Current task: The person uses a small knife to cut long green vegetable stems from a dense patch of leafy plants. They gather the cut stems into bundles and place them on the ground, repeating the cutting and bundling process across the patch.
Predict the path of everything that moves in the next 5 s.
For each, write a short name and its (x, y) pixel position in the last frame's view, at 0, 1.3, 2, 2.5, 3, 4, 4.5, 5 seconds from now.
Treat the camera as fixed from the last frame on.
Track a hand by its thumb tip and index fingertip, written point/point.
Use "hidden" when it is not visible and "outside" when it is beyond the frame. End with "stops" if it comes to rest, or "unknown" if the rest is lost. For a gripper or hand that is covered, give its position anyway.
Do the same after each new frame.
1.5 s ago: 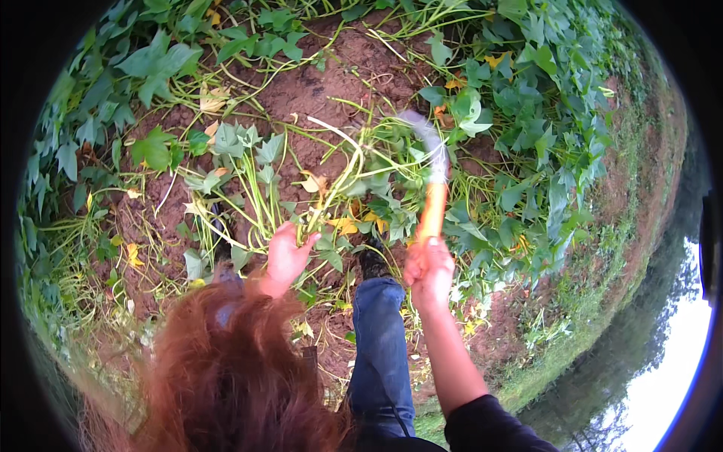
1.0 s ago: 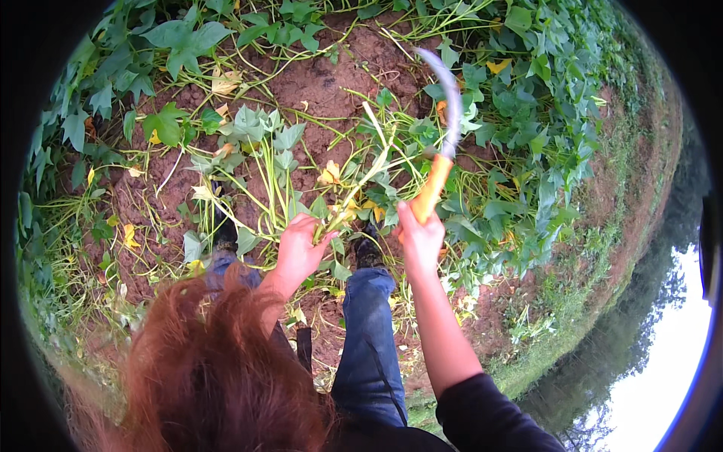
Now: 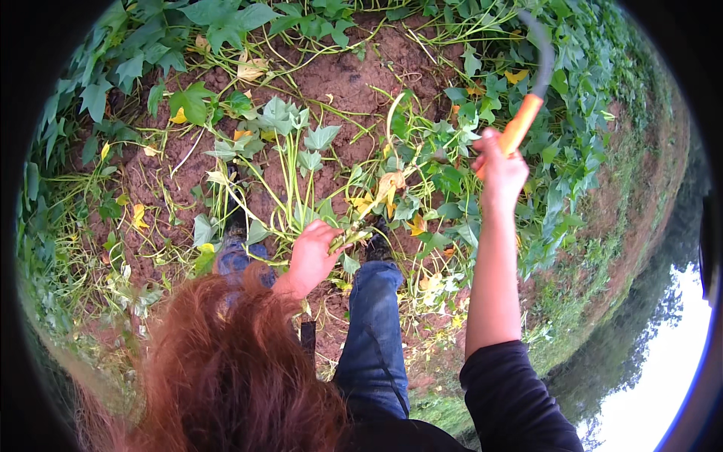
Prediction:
sickle with orange handle: (534, 97) (455, 145) (395, 139) (481, 172) (459, 177) (455, 158) (411, 149) (438, 139)
bundle of leafy green stems: (299, 212) (281, 201) (343, 181) (406, 167) (415, 131) (362, 144) (388, 160) (380, 139)
left hand: (347, 246)/(337, 231) (319, 226)/(319, 202) (356, 222)/(357, 191) (426, 166)/(424, 158) (441, 109)/(424, 99) (382, 138)/(369, 128) (400, 168)/(394, 153) (397, 124)/(393, 117)
right hand: (484, 132)/(482, 135) (436, 191)/(442, 183) (361, 196)/(367, 181) (473, 190)/(473, 191) (458, 212)/(451, 205) (449, 187)/(448, 186) (413, 174)/(415, 168) (435, 167)/(428, 165)

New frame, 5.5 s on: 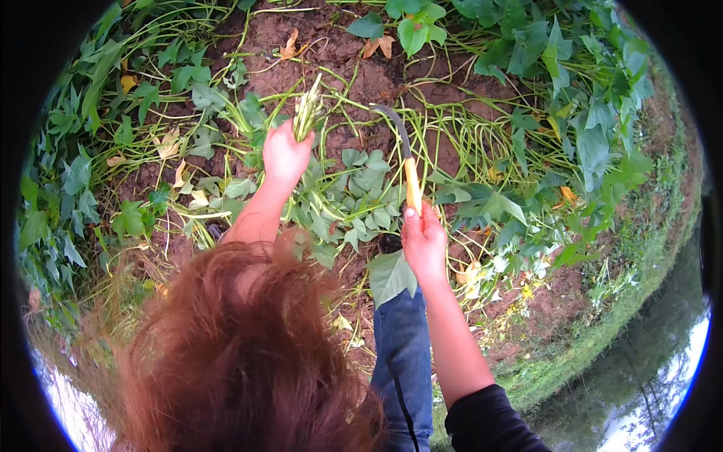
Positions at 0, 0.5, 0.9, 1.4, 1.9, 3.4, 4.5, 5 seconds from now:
sickle with orange handle: (409, 159) (435, 170) (416, 187) (372, 125) (434, 201) (551, 191) (588, 199) (577, 234)
bundle of leafy green stems: (300, 164) (344, 171) (336, 166) (286, 176) (135, 228) (438, 156) (450, 154) (409, 227)
left hand: (314, 135)/(301, 127) (362, 144)/(345, 146) (352, 122)/(354, 133) (304, 132)/(301, 141) (68, 298)/(70, 297) (505, 171)/(498, 158) (503, 175)/(498, 163) (473, 276)/(475, 247)
right hand: (408, 205)/(409, 199) (444, 214)/(449, 209) (428, 242)/(433, 227) (403, 181)/(409, 169) (433, 252)/(440, 246) (540, 218)/(539, 220) (567, 231)/(564, 227) (528, 258)/(533, 249)

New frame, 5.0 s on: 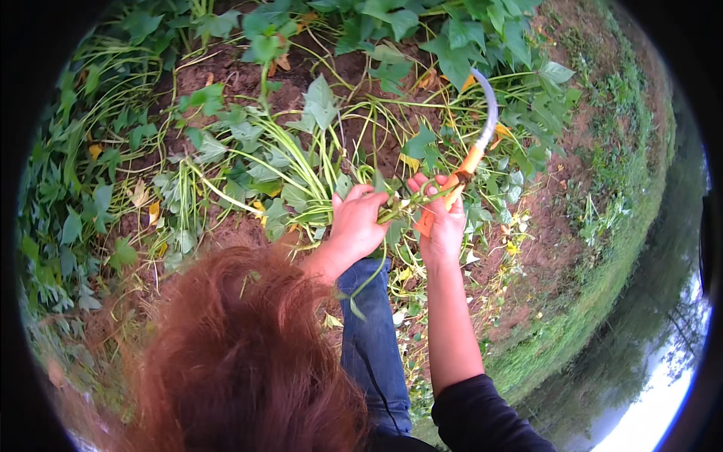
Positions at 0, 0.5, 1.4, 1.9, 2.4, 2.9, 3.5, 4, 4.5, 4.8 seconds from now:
sickle with orange handle: (479, 147) (677, 273) hidden hidden hidden hidden hidden hidden hidden hidden
bundle of leafy green stems: (316, 198) (121, 293) outside outside (137, 443) (127, 435) outside outside outside outside
left hand: (392, 224)/(386, 197) (140, 304)/(117, 252) unknown
right hand: (433, 187)/(440, 178) (624, 279)/(623, 265) unknown

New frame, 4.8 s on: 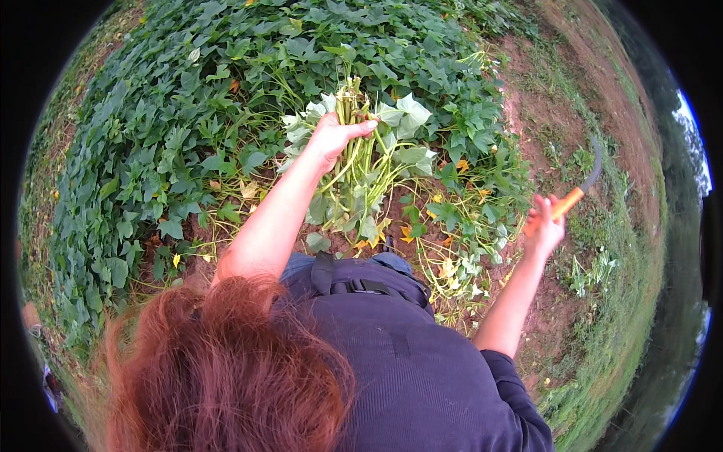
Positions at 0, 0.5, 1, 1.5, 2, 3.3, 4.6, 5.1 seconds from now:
sickle with orange handle: (580, 191) (400, 99) (361, 109) (372, 57) (361, 74) (459, 106) (293, 175) (283, 160)
bundle of leafy green stems: (356, 160) (366, 165) (344, 171) (330, 155) (326, 168) (75, 323) (223, 219) (211, 223)
left hand: (376, 125)/(373, 118) (391, 120)/(393, 113) (361, 143)/(351, 128) outside (362, 174)/(364, 126) unknown
right hand: (544, 198)/(551, 196) (360, 163)/(380, 131) (349, 176)/(360, 149) (340, 129)/(353, 111) (333, 146)/(338, 125) (453, 131)/(450, 132) (296, 182)/(296, 188) (286, 163)/(282, 166)

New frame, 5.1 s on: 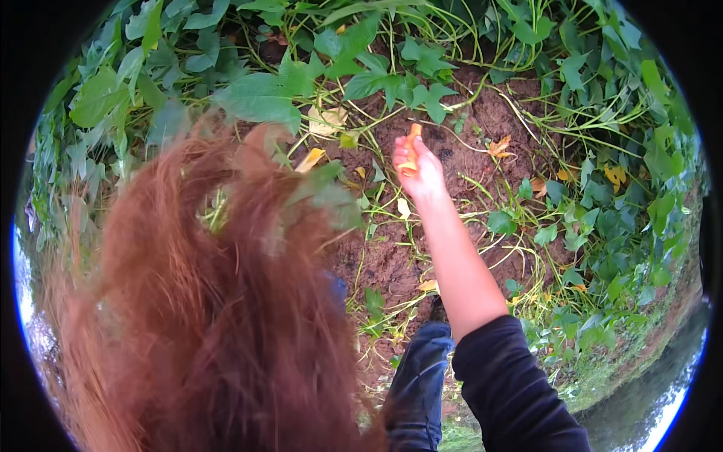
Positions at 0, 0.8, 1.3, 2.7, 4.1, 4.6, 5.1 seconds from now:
sickle with orange handle: (416, 127) (479, 148) (531, 123) (622, 157) hidden (506, 424) (416, 283)
bundle of leafy green stems: (215, 203) (345, 140) (369, 161) (372, 184) (301, 268) (172, 306) (144, 321)
left hand: (226, 247)/(219, 223) (395, 157)/(405, 126) (420, 176)/(420, 149) (434, 200)/(428, 169) (314, 265)/(314, 229) (131, 333)/(119, 314) (162, 305)/(154, 294)
right hand: (416, 136)/(407, 137) (493, 194)/(486, 189) (537, 171)/(535, 163) (609, 197)/(598, 198) unknown

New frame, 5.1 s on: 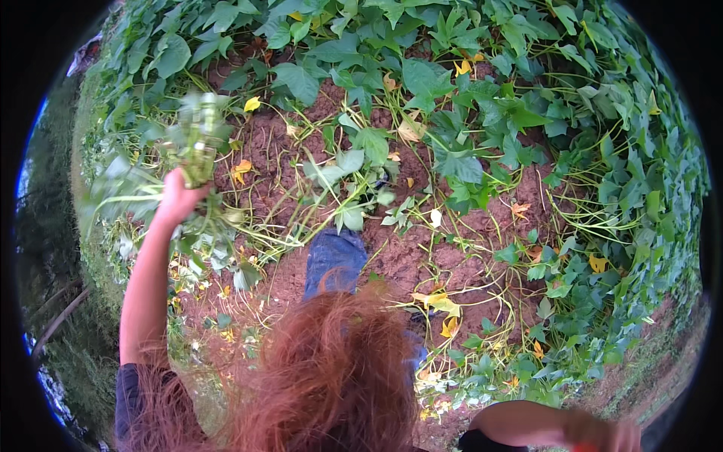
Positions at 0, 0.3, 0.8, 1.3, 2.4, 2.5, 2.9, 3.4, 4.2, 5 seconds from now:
sickle with orange handle: (454, 250) (429, 215) (468, 180) (455, 187) (467, 114) (459, 112) (482, 242) (434, 120) (453, 124) (404, 159)
bundle of leafy green stems: (181, 186) (265, 147) (262, 144) (362, 142) (335, 125) (331, 124) (320, 132) (294, 108) (363, 108) (289, 134)
left hand: (212, 182)/(209, 169) (283, 178)/(281, 154) (295, 178)/(306, 168) (396, 173)/(398, 168) (344, 160)/(361, 148) (346, 160)/(360, 150) (331, 169)/(345, 160) (305, 147)/(314, 129) (415, 142)/(410, 135) (267, 167)/(286, 158)

